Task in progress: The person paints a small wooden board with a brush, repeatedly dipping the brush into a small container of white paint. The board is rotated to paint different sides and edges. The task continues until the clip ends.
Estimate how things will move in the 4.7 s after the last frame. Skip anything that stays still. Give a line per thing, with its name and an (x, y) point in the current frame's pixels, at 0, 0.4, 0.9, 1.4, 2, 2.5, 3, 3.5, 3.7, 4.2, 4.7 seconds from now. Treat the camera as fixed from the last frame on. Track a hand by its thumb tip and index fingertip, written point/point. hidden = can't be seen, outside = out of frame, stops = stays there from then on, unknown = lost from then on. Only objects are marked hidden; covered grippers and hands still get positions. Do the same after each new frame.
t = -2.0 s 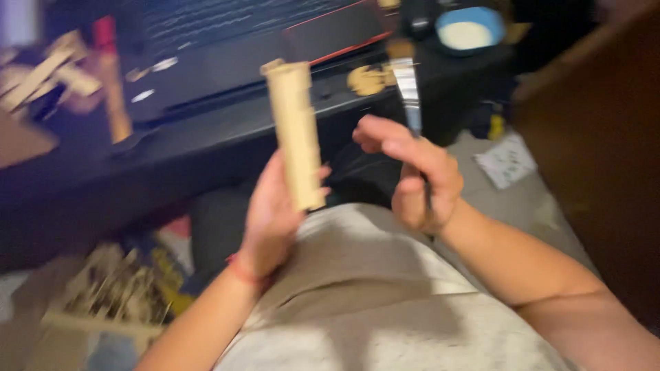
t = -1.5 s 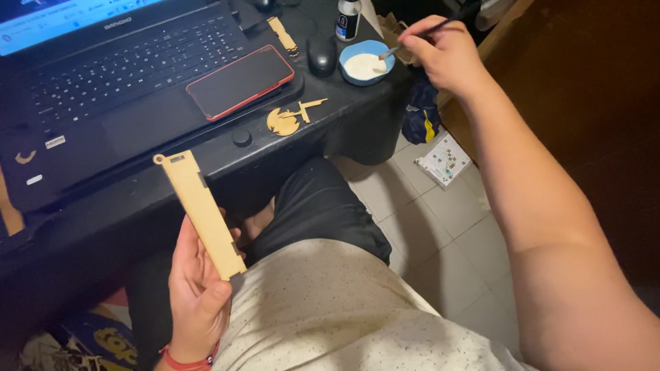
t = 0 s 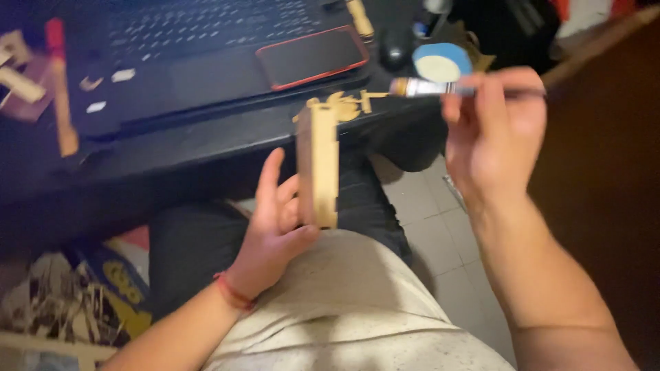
small engraved wooden box: (319, 165) (294, 172) (283, 178) (287, 183) (291, 186) (297, 194) (294, 194) (295, 197) (295, 199) (296, 199) (301, 201)
black-handled paintbrush: (471, 91) (404, 180) (418, 272) (408, 221) (413, 221) (446, 114) (447, 119) (446, 135) (451, 115) (432, 148) (439, 111)
left hand: (311, 229)/(276, 153) (286, 249)/(260, 156) (279, 256)/(245, 162) (279, 263)/(246, 162) (286, 266)/(247, 164) (288, 272)/(250, 167) (285, 273)/(248, 168) (285, 277)/(249, 169) (284, 278)/(249, 170) (286, 280)/(248, 170) (292, 281)/(251, 171)
right hand: (487, 80)/(490, 89) (374, 170)/(393, 169) (352, 237)/(357, 230) (353, 210)/(366, 198) (358, 220)/(366, 208) (409, 110)/(434, 106) (393, 104)/(430, 109) (410, 114)/(446, 120) (410, 103)/(447, 109) (378, 127)/(412, 131) (375, 99)/(410, 106)

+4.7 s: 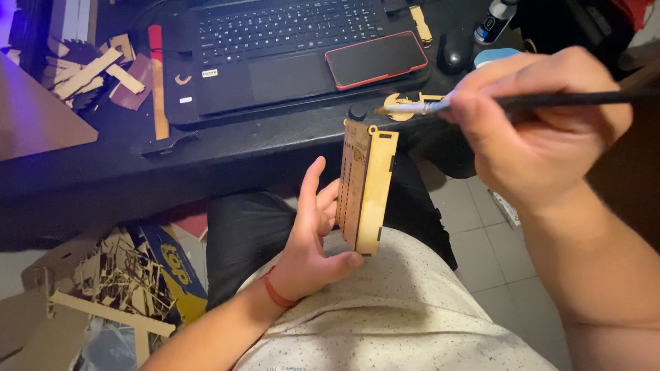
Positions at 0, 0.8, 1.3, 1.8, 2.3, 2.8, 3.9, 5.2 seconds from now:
small engraved wooden box: (367, 189) (363, 190) (355, 176) (358, 171) (368, 171) (377, 172) (377, 170) (363, 154)
black-handled paintbrush: (521, 102) (510, 78) (492, 178) (466, 167) (499, 203) (507, 172) (501, 258) (472, 157)
left hand: (359, 258)/(319, 160) (356, 255)/(317, 162) (344, 242)/(317, 157) (349, 236)/(319, 159) (362, 238)/(328, 155) (370, 235)/(335, 156) (375, 238)/(335, 158) (362, 223)/(324, 152)
right hand: (456, 90)/(490, 98) (448, 63)/(488, 82) (437, 164)/(475, 169) (414, 151)/(443, 163) (437, 192)/(457, 198) (443, 160)/(468, 168) (420, 249)/(448, 243) (410, 162)/(434, 173)

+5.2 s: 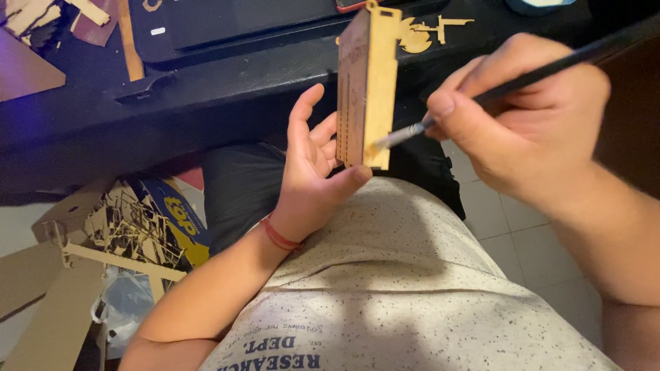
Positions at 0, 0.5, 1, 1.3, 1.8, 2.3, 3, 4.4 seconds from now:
small engraved wooden box: (368, 90) (368, 87) (368, 90) (369, 91) (380, 98) (373, 99) (378, 104) (373, 106)
black-handled paintbrush: (510, 87) (523, 92) (524, 244) (518, 223) (531, 160) (537, 195) (531, 148) (495, 57)
left hand: (367, 174)/(321, 90) (363, 175)/(323, 89) (360, 179)/(326, 91) (359, 179)/(328, 92) (361, 189)/(335, 97) (366, 189)/(336, 102) (365, 196)/(339, 100) (371, 195)/(336, 104)
right hand: (427, 96)/(457, 110) (448, 89)/(485, 108) (433, 224)/(469, 209) (446, 218)/(473, 199) (484, 171)/(508, 168) (487, 191)/(505, 181) (473, 166)/(491, 152) (412, 78)/(449, 90)

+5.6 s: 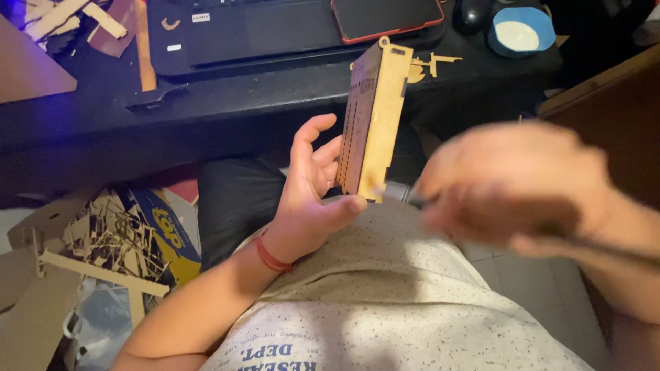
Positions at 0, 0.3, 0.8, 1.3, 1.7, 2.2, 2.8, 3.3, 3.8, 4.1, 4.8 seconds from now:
small engraved wooden box: (373, 121) (379, 116) (371, 107) (374, 110) (373, 118) (371, 122) (374, 135) (373, 134) (373, 129) (369, 130) (381, 142)
black-handled paintbrush: (521, 227) (501, 170) (479, 104) (492, 112) (515, 97) (539, 88) (583, 60) (559, 123) (535, 195) (518, 222) (584, 59)
left hand: (361, 203)/(337, 121) (368, 204)/(334, 118) (362, 197)/(326, 114) (367, 201)/(326, 114) (359, 200)/(331, 117) (355, 206)/(333, 122) (362, 216)/(338, 129) (363, 217)/(336, 129) (362, 214)/(336, 126) (363, 212)/(334, 127) (366, 222)/(343, 133)
right hand: (432, 201)/(453, 192) (438, 182)/(456, 165) (422, 128)/(445, 129) (428, 119)/(457, 127) (455, 91)/(487, 103) (457, 84)/(490, 85) (510, 41)/(540, 55) (504, 88)/(519, 88) (497, 191)/(474, 181) (429, 205)/(476, 201) (506, 53)/(536, 57)

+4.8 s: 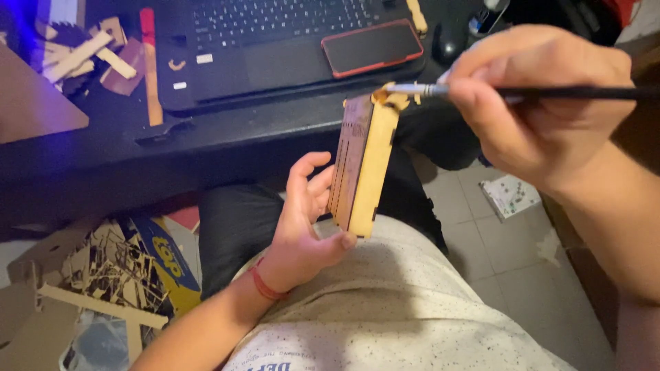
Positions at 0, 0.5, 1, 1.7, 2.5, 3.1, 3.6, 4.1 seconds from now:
small engraved wooden box: (364, 165) (370, 176) (371, 175) (372, 185) (378, 191) (369, 181) (368, 172) (363, 169)
black-handled paintbrush: (521, 93) (524, 84) (543, 63) (548, 89) (529, 48) (549, 145) (522, 120) (496, 249)
left hand: (352, 237)/(331, 158) (355, 249)/(334, 163) (355, 248)/(337, 163) (347, 253)/(340, 169) (354, 266)/(347, 174) (349, 251)/(339, 168) (351, 241)/(338, 169) (354, 238)/(335, 170)
right hand: (459, 89)/(484, 91) (471, 72)/(492, 80) (487, 57)/(517, 67) (488, 94)/(504, 87) (498, 62)/(504, 56) (521, 141)/(535, 126) (465, 138)/(481, 131) (447, 270)/(422, 253)

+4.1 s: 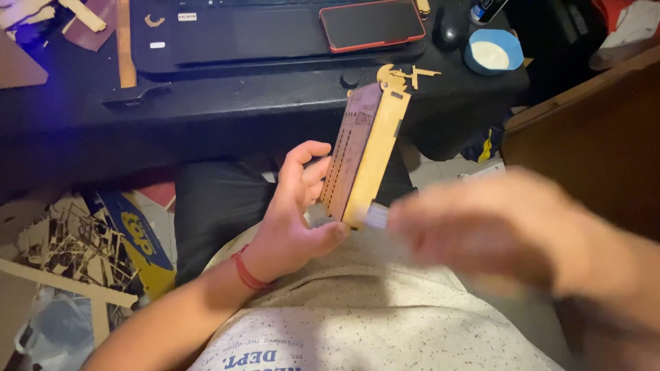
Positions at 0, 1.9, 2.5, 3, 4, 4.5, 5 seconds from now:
small engraved wooden box: (364, 155) (253, 116) (357, 144) (378, 160) (380, 174) (336, 184) (352, 155)
black-handled paintbrush: (505, 247) (469, 196) (444, 201) (438, 202) (621, 125) (615, 37) (563, 46)
left hand: (352, 228)/(331, 154) (256, 143)/(282, 150) (268, 189)/(362, 167) (333, 234)/(336, 149) (358, 177)/(349, 155) (336, 192)/(327, 167) (333, 129)/(344, 141)
right hand: (453, 267)/(424, 248) (445, 179)/(448, 178) (420, 203)/(395, 155) (377, 189)/(394, 153) (609, 121)/(632, 101) (575, 38)/(577, 37) (536, 44)/(543, 48)

